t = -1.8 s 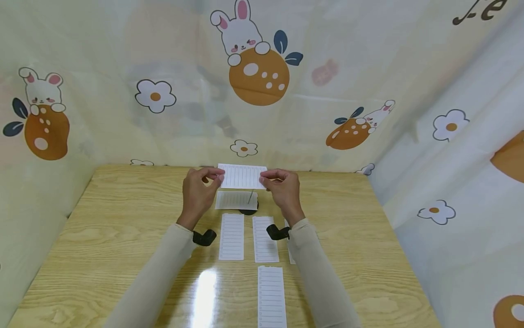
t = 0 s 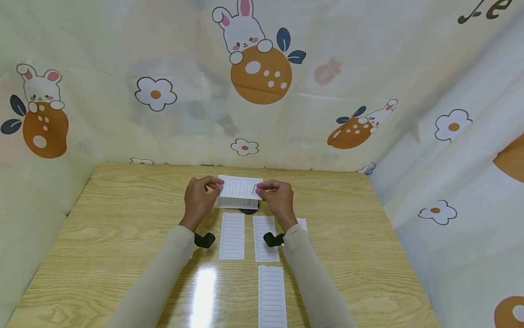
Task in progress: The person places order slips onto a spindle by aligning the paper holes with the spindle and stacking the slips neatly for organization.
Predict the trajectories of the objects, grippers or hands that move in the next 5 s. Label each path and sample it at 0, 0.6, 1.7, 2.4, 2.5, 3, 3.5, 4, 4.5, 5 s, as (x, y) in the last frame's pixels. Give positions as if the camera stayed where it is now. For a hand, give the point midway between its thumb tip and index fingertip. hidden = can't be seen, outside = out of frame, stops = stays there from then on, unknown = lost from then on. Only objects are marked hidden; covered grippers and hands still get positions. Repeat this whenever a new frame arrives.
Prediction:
white lined order slip: (240, 187) (238, 192) (237, 197) stops
left hand: (232, 183) (231, 188) (231, 194) (230, 195) (229, 195) (228, 194) (229, 199) (229, 209) (227, 219) (229, 229)
right hand: (265, 188) (264, 192) (262, 197) (263, 197) (264, 196) (265, 191) (266, 189) (256, 189) (245, 200) (243, 210)

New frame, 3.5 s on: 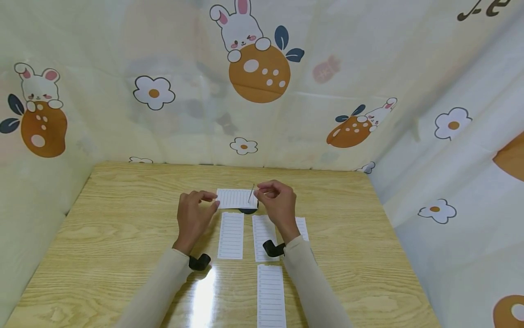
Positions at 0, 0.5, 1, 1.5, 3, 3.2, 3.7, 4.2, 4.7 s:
left hand: (228, 198) (228, 208) (226, 218) (228, 228) (234, 240) stops
right hand: (265, 188) (255, 188) (244, 199) (242, 209) (243, 216) (243, 216) (245, 221) stops

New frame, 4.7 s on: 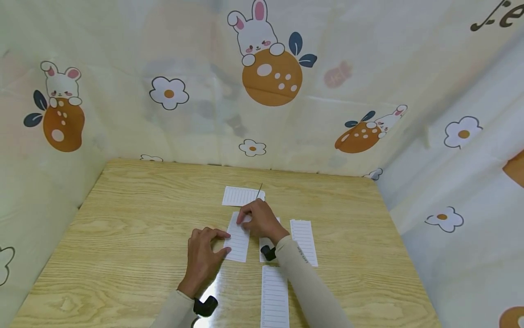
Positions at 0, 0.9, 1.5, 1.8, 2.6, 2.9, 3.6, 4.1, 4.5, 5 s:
white lined order slip: (238, 237) (240, 231) (236, 224) (234, 218) (235, 205) (238, 199) (245, 188) (249, 179) stops
left hand: (239, 240) (237, 238) (232, 226) (231, 222) (228, 207) (230, 201) (235, 186) (241, 177) (242, 172) (243, 171)
right hand: (250, 222) (256, 216) (258, 208) (258, 206) (261, 201) (265, 194) (273, 185) (277, 178) stops

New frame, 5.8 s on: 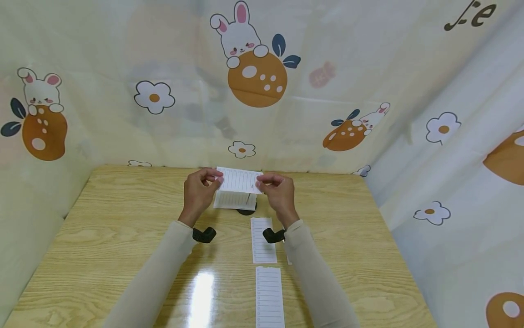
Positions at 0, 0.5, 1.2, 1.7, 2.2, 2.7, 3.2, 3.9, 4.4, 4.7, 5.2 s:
white lined order slip: (239, 180) (239, 184) (237, 190) (236, 194) (236, 198) (236, 201) stops
left hand: (232, 176) (231, 179) (231, 186) (231, 190) (232, 193) (231, 197) (231, 199) (230, 199) (232, 195) (239, 198) (250, 210)
right hand: (266, 181) (264, 185) (262, 191) (261, 196) (260, 198) (259, 199) (259, 199) (261, 199) (265, 193) (268, 194) (274, 199)

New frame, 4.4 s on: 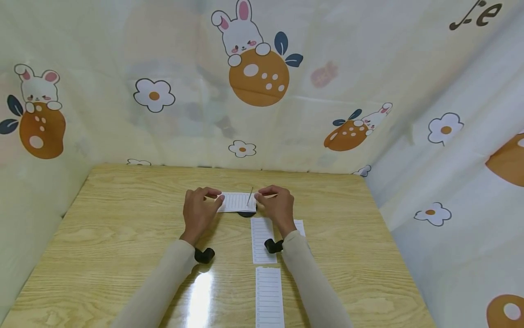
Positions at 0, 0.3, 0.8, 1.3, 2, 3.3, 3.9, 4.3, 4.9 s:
white lined order slip: (262, 240) (262, 240) (262, 240) (262, 240) (262, 240) (265, 241) (265, 239) (263, 231) (253, 218)
left hand: (232, 194) (239, 198) (251, 210) (262, 229) (267, 245) (266, 246) (264, 244) (259, 237) (250, 224)
right hand: (265, 193) (268, 193) (274, 199) (275, 209) (272, 217) (275, 221) (278, 217) (279, 212) (279, 205)

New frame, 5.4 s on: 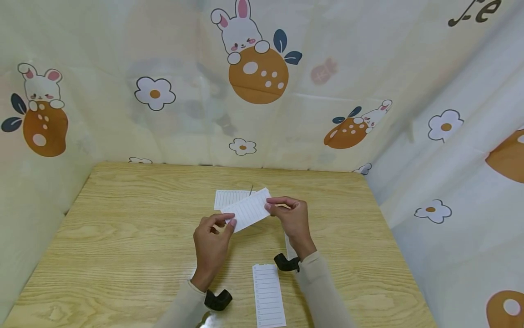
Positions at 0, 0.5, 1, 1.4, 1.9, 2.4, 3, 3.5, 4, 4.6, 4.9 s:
white lined order slip: (246, 210) (245, 206) (241, 196) (240, 185) (240, 176) (240, 176) (239, 179) (239, 182) (238, 187) (237, 192) (236, 195)
left hand: (245, 217) (239, 210) (232, 196) (231, 184) (231, 174) (232, 173) (232, 177) (231, 180) (231, 183) (230, 189) (230, 192)
right hand: (275, 202) (273, 199) (271, 192) (270, 183) (270, 175) (268, 176) (267, 179) (266, 183) (264, 187) (262, 193) (261, 195)

